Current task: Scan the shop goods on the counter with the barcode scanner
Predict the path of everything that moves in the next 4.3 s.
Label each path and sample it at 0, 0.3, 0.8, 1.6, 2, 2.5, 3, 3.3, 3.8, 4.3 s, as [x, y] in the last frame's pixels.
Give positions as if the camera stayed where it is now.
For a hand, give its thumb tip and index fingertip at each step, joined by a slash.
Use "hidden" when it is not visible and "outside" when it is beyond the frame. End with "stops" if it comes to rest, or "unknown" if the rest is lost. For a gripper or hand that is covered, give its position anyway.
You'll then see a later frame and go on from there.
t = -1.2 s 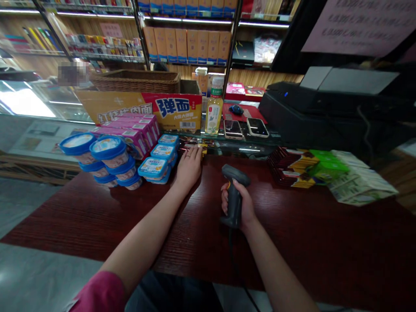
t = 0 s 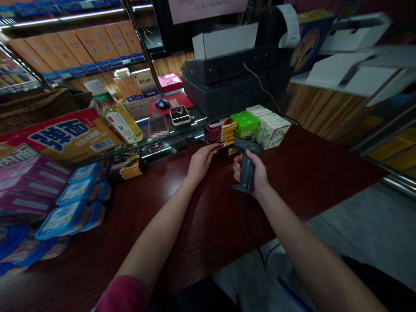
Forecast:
black handheld barcode scanner: [248, 164] [234, 178] [165, 196] [170, 191] [170, 192] [169, 192] [182, 184] [226, 174] [254, 162] [210, 197]
brown and yellow chocolate bar: [222, 146] [200, 162] [152, 176] [126, 166] [124, 163] [122, 168] [126, 163] stops
brown and yellow chocolate bar: hidden hidden [218, 151] [218, 151] [218, 151] [218, 151] [218, 151] [223, 150] [230, 148] [183, 175]
left hand: [215, 152]/[220, 146] [188, 163]/[192, 162] [138, 180]/[145, 177] [112, 181]/[120, 169] [113, 184]/[115, 169] [135, 181]/[131, 164] [140, 181]/[138, 164] [158, 180]/[161, 162] [222, 157]/[227, 146] [172, 175]/[176, 170]
right hand: [245, 149]/[237, 160] [226, 168]/[223, 178] [152, 187]/[159, 198] [161, 181]/[163, 191] [159, 182]/[162, 192] [159, 182]/[161, 192] [173, 174]/[172, 184] [222, 163]/[217, 172] [256, 147]/[247, 159] [202, 185]/[202, 197]

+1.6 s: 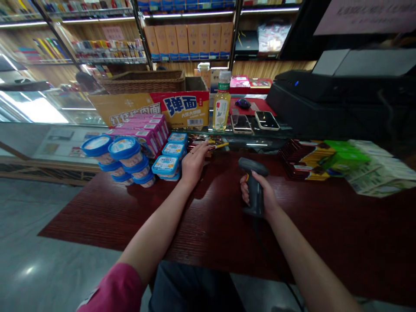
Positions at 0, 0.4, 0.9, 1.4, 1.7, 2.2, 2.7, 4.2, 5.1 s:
black handheld barcode scanner: [255, 185] [255, 185] [255, 185] [267, 184] [320, 197] [359, 201] [301, 210] [243, 192] [322, 195]
brown and yellow chocolate bar: [215, 146] [204, 142] [200, 145] [204, 143] [202, 141] [202, 141] [202, 141] hidden hidden
brown and yellow chocolate bar: [311, 170] [311, 170] [311, 170] [311, 170] [313, 171] [316, 172] [260, 176] [204, 143] [201, 140]
left hand: [206, 153]/[213, 146] [195, 155]/[199, 144] [208, 160]/[212, 145] [211, 162]/[217, 147] [233, 169]/[244, 156] [299, 177]/[309, 169] [250, 171]/[253, 169] [196, 154]/[203, 146] [245, 178]/[255, 164]
right hand: [250, 172]/[244, 181] [250, 172]/[243, 181] [250, 172]/[242, 181] [264, 171]/[254, 179] [321, 184]/[305, 190] [371, 187]/[348, 193] [298, 195]/[286, 205] [239, 180]/[231, 189] [330, 181]/[312, 186]

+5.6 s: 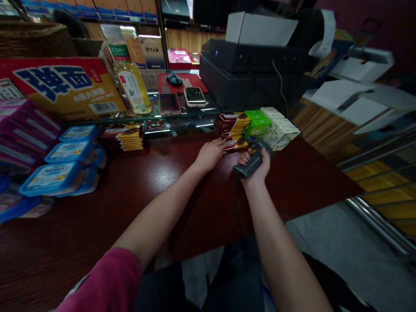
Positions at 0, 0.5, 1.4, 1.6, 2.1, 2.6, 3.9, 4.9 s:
black handheld barcode scanner: [254, 158] [224, 170] [223, 170] [223, 172] [192, 167] [171, 156] [252, 153] [174, 168]
brown and yellow chocolate bar: [234, 146] [199, 151] [152, 134] [117, 127] [119, 134] [122, 132] stops
brown and yellow chocolate bar: hidden hidden hidden hidden [222, 149] [222, 149] [238, 147] [155, 153]
left hand: [226, 152]/[231, 143] [188, 146]/[193, 150] [138, 141]/[146, 136] [101, 141]/[109, 131] [105, 148]/[113, 136] [127, 149]/[130, 132] [228, 152]/[230, 143] [142, 151]/[150, 157]
right hand: [264, 145]/[253, 151] [221, 158]/[215, 169] [219, 159]/[214, 169] [216, 160]/[212, 169] [186, 154]/[184, 165] [166, 143]/[164, 154] [261, 140]/[251, 148] [162, 155]/[163, 170]

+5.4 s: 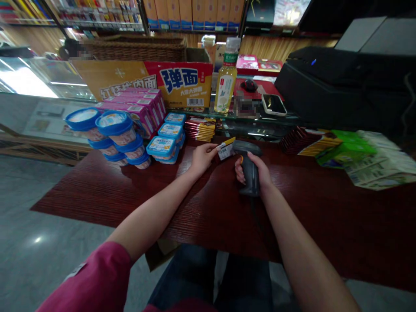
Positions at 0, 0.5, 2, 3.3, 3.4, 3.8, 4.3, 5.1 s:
black handheld barcode scanner: [250, 165] [262, 163] [336, 177] [243, 168] [246, 168] [254, 164] [263, 165] [289, 169]
brown and yellow chocolate bar: [226, 148] [213, 122] [202, 121] stops
brown and yellow chocolate bar: hidden hidden [327, 132] [221, 148] [222, 149] [221, 145] [202, 147] [199, 148]
left hand: [219, 147]/[219, 146] [206, 129]/[211, 124] [287, 157]/[304, 142] [210, 145]/[209, 147] [212, 146]/[211, 150] [207, 149]/[211, 143] [208, 162]/[213, 149] [224, 172]/[227, 152]
right hand: [246, 151]/[239, 163] [266, 150]/[257, 159] [344, 162]/[326, 169] [238, 157]/[232, 170] [239, 157]/[234, 169] [253, 152]/[244, 164] [263, 150]/[255, 162] [292, 156]/[282, 166]

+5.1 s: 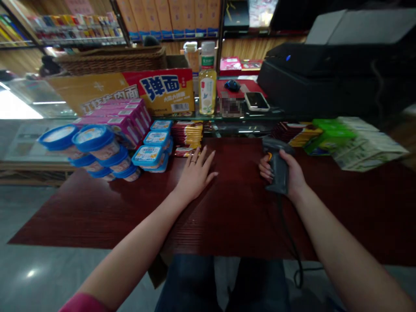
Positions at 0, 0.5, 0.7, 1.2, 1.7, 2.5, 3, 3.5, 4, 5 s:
black handheld barcode scanner: [278, 163] [334, 160] [333, 158] [330, 167] [248, 178] [255, 177] [254, 177] [258, 175] [328, 160] [307, 170]
brown and yellow chocolate bar: [300, 127] [300, 127] [300, 127] [273, 136] [221, 155] [197, 146] [189, 152] [188, 149] stops
brown and yellow chocolate bar: hidden hidden hidden hidden hidden hidden hidden hidden [305, 126] [249, 151]
left hand: [217, 173]/[216, 153] [280, 143]/[296, 123] [292, 136]/[302, 117] [263, 141]/[266, 134] [213, 155]/[214, 149] [184, 153]/[189, 149] [204, 167]/[201, 150] [204, 165]/[197, 148] [264, 163]/[276, 143] [238, 148]/[238, 146]
right hand: [279, 150]/[271, 161] [344, 141]/[323, 155] [344, 140]/[321, 154] [333, 157]/[313, 162] [243, 166]/[238, 179] [252, 165]/[244, 178] [250, 165]/[244, 177] [256, 161]/[249, 174] [333, 146]/[319, 157] [306, 157]/[293, 168]

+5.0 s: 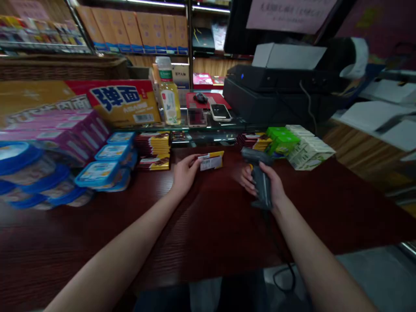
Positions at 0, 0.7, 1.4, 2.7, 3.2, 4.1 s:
black handheld barcode scanner: [261, 175] [205, 199] [212, 193] [213, 193] [250, 175] [285, 163]
brown and yellow chocolate bar: [211, 160] [181, 174] [154, 159] [155, 164] [151, 160] [151, 160]
left hand: [202, 158]/[204, 156] [171, 172]/[177, 168] [141, 169]/[151, 160] [163, 175]/[159, 159] [183, 181]/[186, 165] [243, 143]/[246, 138]
right hand: [258, 163]/[250, 174] [193, 185]/[194, 199] [205, 179]/[201, 192] [204, 180]/[200, 191] [248, 160]/[242, 170] [288, 151]/[276, 157]

